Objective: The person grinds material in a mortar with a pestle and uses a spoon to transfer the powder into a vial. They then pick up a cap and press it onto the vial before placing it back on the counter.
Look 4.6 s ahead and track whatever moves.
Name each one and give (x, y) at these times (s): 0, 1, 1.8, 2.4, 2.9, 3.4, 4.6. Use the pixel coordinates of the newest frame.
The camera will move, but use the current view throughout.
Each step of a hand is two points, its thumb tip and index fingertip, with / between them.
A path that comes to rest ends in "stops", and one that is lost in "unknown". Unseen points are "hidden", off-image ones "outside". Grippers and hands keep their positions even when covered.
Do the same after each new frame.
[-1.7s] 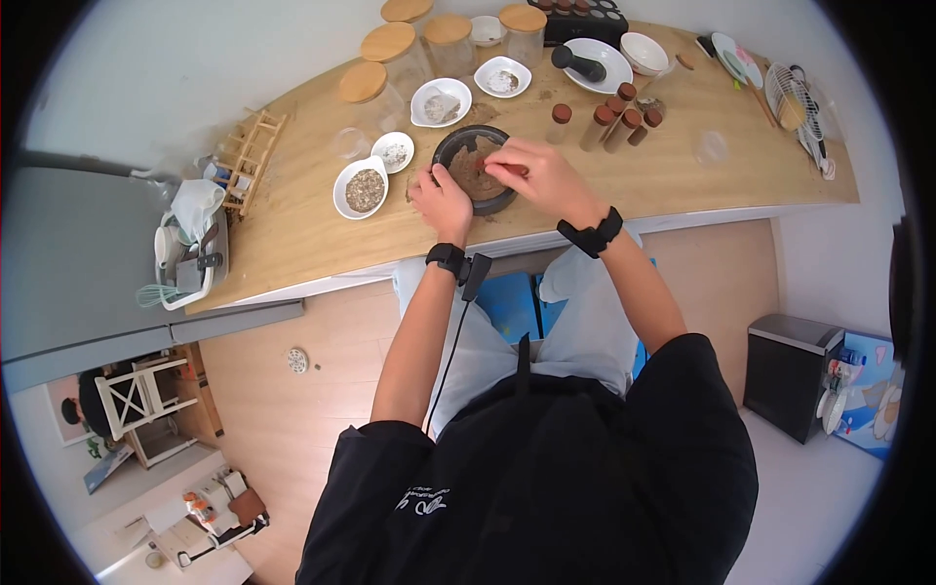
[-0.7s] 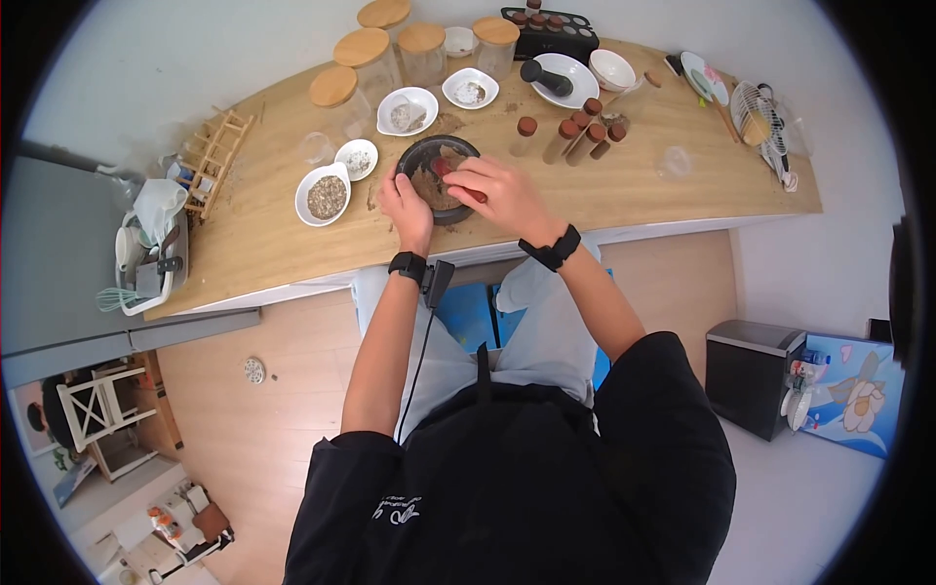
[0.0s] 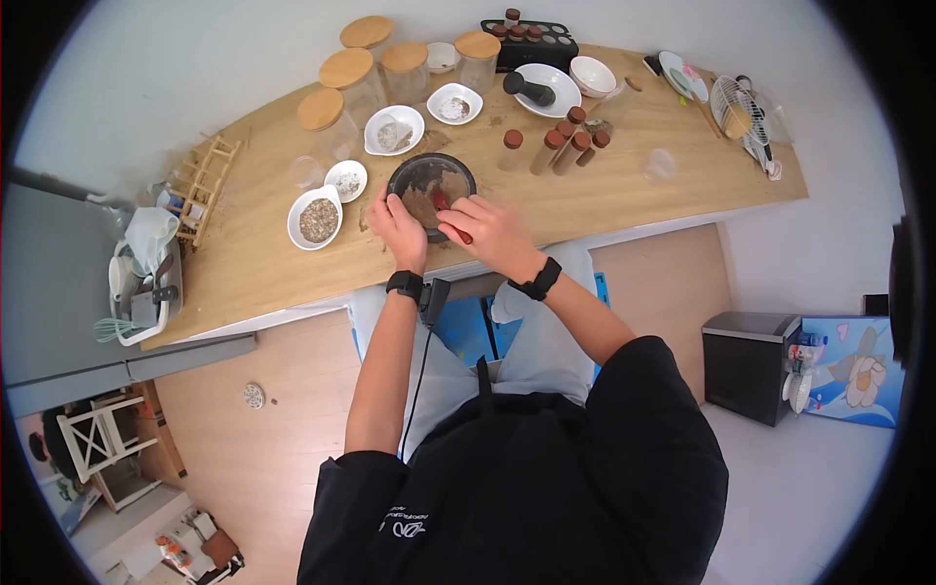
red spoon: (449, 216) (450, 196) (454, 205) (461, 162) (467, 191) (455, 174) (458, 175)
clear glass vial: (509, 155) (509, 155) (509, 155) (509, 155) (509, 155) (509, 155) (547, 221)
brown vial cap: (513, 139) (513, 139) (513, 139) (513, 139) (513, 139) (513, 139) (545, 207)
left hand: (392, 197)/(386, 184) (393, 196)/(387, 184) (394, 195)/(386, 185) (393, 195)/(386, 185) (392, 195)/(387, 183) (390, 196)/(384, 185) (455, 262)/(439, 239)
right hand: (448, 229)/(446, 219) (448, 198)/(447, 192) (451, 203)/(451, 198) (475, 156)/(470, 159) (466, 194)/(464, 187) (459, 161)/(455, 166) (536, 211)/(544, 198)

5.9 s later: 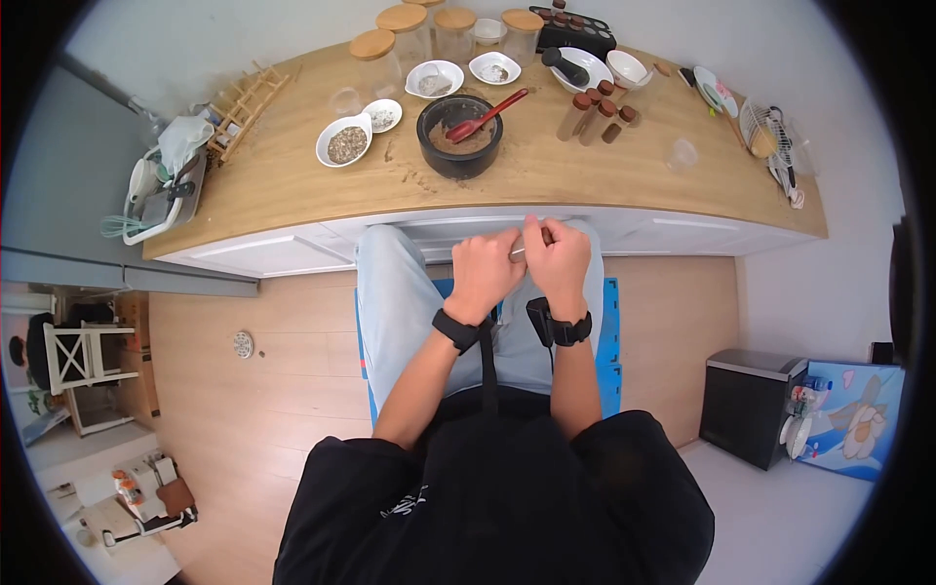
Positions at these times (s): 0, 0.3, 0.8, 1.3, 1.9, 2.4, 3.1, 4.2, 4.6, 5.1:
red spoon: (487, 116) (487, 116) (487, 116) (487, 116) (469, 106) (470, 115) (491, 140) (486, 136) (500, 117) (516, 91)
clear glass vial: (516, 250) (490, 241) (435, 183) (406, 152) (406, 150) (407, 151) (407, 152) (401, 129) (415, 121) (446, 109)
brown vial cap: (544, 235) (513, 237) (580, 177) hidden hidden hidden hidden (573, 162) stops
left hand: (518, 248)/(511, 247) (505, 250)/(509, 237) (462, 182)/(449, 199) (422, 132)/(416, 146) (422, 133)/(420, 149) (422, 133)/(420, 150) (421, 133)/(416, 144) (409, 133)/(393, 118) (422, 130)/(409, 109) (451, 120)/(442, 97)
right hand: (529, 224)/(540, 239) (503, 236)/(510, 226) (560, 179)/(569, 177) (533, 121)/(542, 115) (481, 109)/(473, 103) (479, 115)/(470, 111) (493, 145)/(491, 136) (507, 120)/(500, 131) (536, 99)/(519, 109) (558, 65)/(538, 77)

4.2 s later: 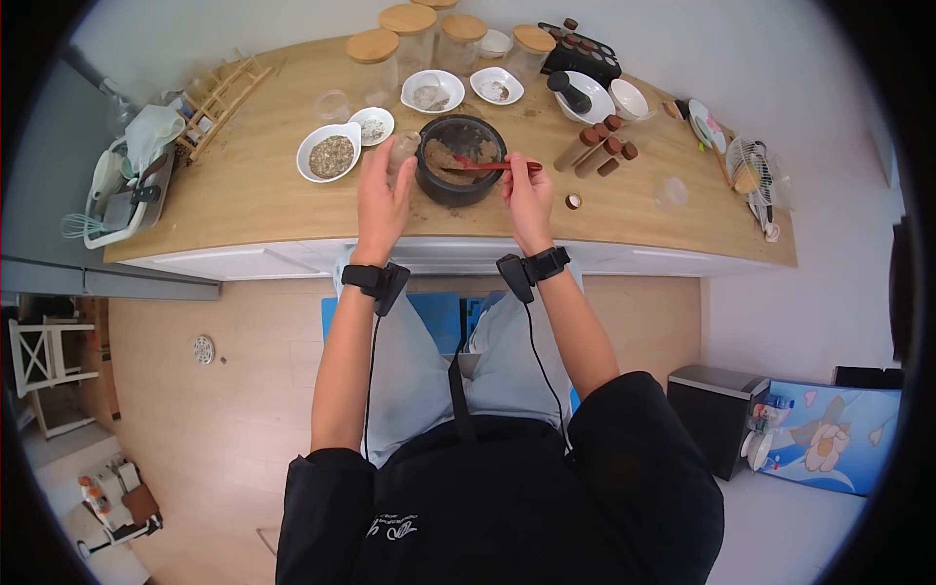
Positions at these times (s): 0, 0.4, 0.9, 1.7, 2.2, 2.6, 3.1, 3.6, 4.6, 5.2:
red spoon: (490, 167) (507, 147) (530, 122) (531, 74) (528, 75) (522, 77) (523, 75) (526, 74) (525, 94) (511, 131)
clear glass vial: (402, 152) (418, 144) (453, 134) (460, 129) (462, 133) (461, 132) (460, 133) (458, 133) (455, 139) (418, 134)
left hand: (412, 159)/(394, 139) (425, 156)/(413, 129) (458, 148)/(451, 121) (469, 143)/(450, 123) (464, 154)/(447, 131) (464, 152)/(449, 131) (463, 153)/(448, 131) (459, 147)/(448, 129) (464, 146)/(449, 140) (428, 141)/(419, 144)
right hand: (517, 153)/(507, 164) (549, 133)/(528, 140) (580, 102)/(556, 110) (553, 47)/(537, 58) (546, 50)/(531, 61) (536, 59)/(525, 68) (542, 51)/(528, 64) (548, 50)/(532, 62) (548, 86)/(540, 85) (523, 135)/(520, 128)

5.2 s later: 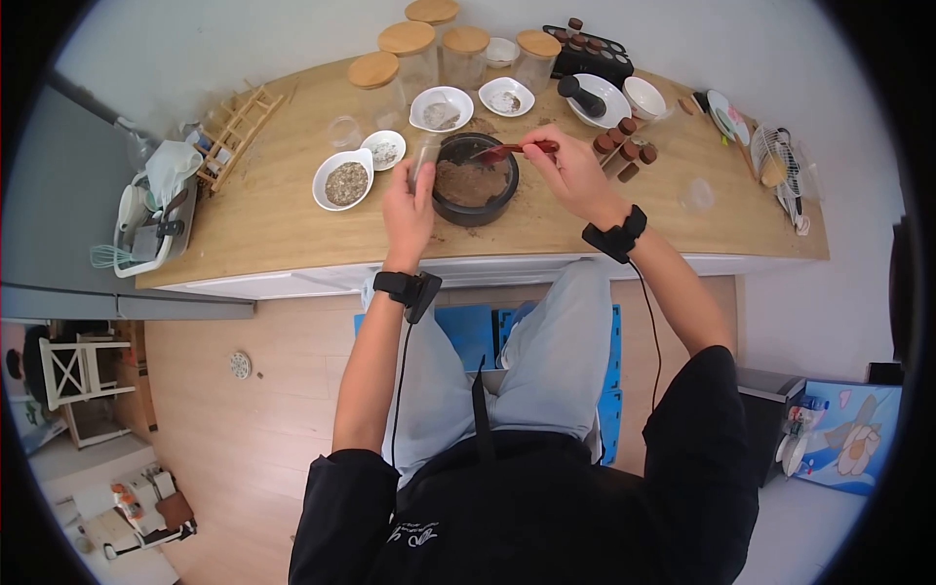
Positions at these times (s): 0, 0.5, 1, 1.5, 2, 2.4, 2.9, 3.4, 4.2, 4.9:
red spoon: (516, 149) (504, 162) (512, 186) (497, 201) (501, 185) (509, 168) (526, 142) (535, 96) (518, 91) (495, 173)
clear glass vial: (424, 159) (411, 169) (408, 169) (410, 168) (411, 181) (418, 174) (444, 164) (463, 153) (464, 153) (444, 151)
left hand: (433, 166)/(427, 169) (431, 167)/(416, 167) (427, 167)/(412, 168) (428, 169)/(414, 167) (428, 177)/(408, 165) (427, 185)/(411, 163) (454, 177)/(441, 154) (476, 163)/(459, 141) (473, 157)/(452, 148) (453, 155)/(450, 158)
right hand: (528, 153)/(525, 145) (520, 172)/(510, 162) (532, 204)/(519, 192) (520, 196)/(502, 198) (539, 172)/(525, 180) (553, 153)/(529, 160) (572, 119)/(548, 129) (563, 60)/(544, 75) (543, 58)/(528, 72) (509, 180)/(501, 168)

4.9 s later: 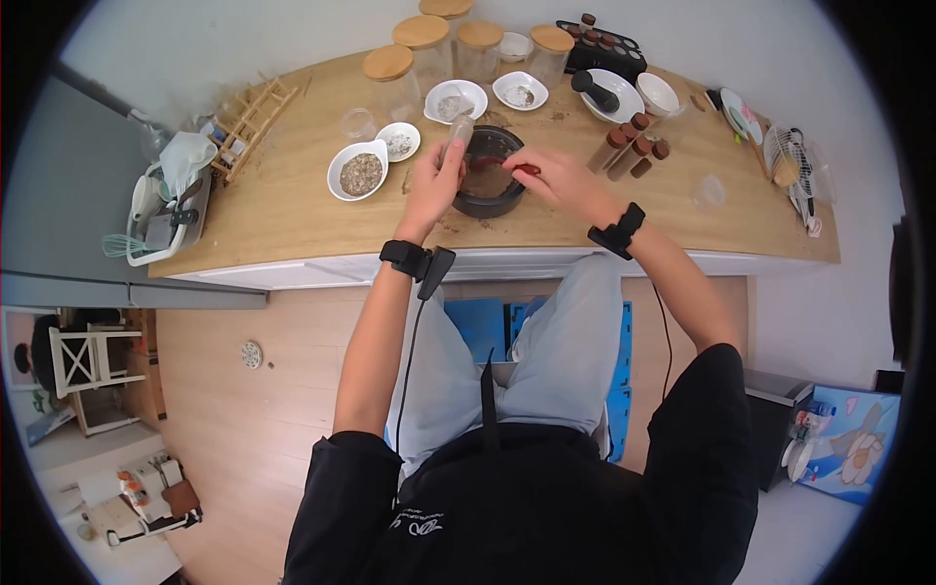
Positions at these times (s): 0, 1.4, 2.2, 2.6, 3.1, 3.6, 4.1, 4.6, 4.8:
red spoon: (507, 164) (509, 187) (533, 145) (552, 132) (542, 82) (530, 78) (530, 77) (537, 78) (542, 80)
clear glass vial: (458, 142) (437, 150) (443, 157) (474, 156) (474, 143) (474, 144) (478, 142) (481, 139) (485, 149)
left hand: (467, 146)/(464, 149) (448, 158)/(442, 143) (450, 173)/(434, 150) (476, 172)/(463, 149) (480, 157)/(467, 138) (482, 154)/(452, 143) (487, 158)/(461, 143) (489, 153)/(474, 144) (497, 161)/(474, 144)
right hand: (521, 171)/(513, 159) (542, 178)/(523, 185) (574, 129)/(554, 136) (594, 113)/(575, 120) (567, 49)/(548, 63) (550, 51)/(532, 64) (549, 49)/(531, 62) (562, 43)/(544, 59) (568, 46)/(549, 61)

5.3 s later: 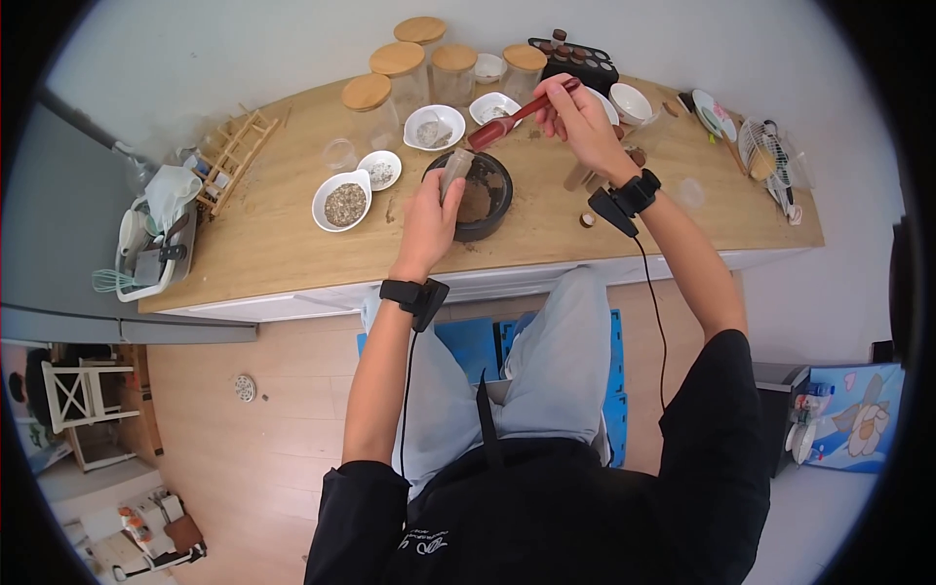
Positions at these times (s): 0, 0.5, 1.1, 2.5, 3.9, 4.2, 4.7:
red spoon: (522, 113) (491, 198) (502, 181) (505, 181) (494, 199) (490, 197) (496, 191)
clear glass vial: (455, 173) (413, 179) (407, 184) (421, 182) (417, 186) (387, 199) (377, 226)
left hand: (463, 181)/(451, 177) (424, 184)/(424, 190) (415, 187)/(425, 196) (432, 187)/(428, 182) (428, 188)/(426, 186) (399, 207)/(401, 206) (389, 226)/(396, 228)
right hand: (554, 84)/(536, 96) (505, 203)/(496, 193) (519, 201)/(511, 188) (518, 189)/(510, 182) (523, 184)/(505, 193) (519, 182)/(507, 187) (520, 176)/(507, 178)

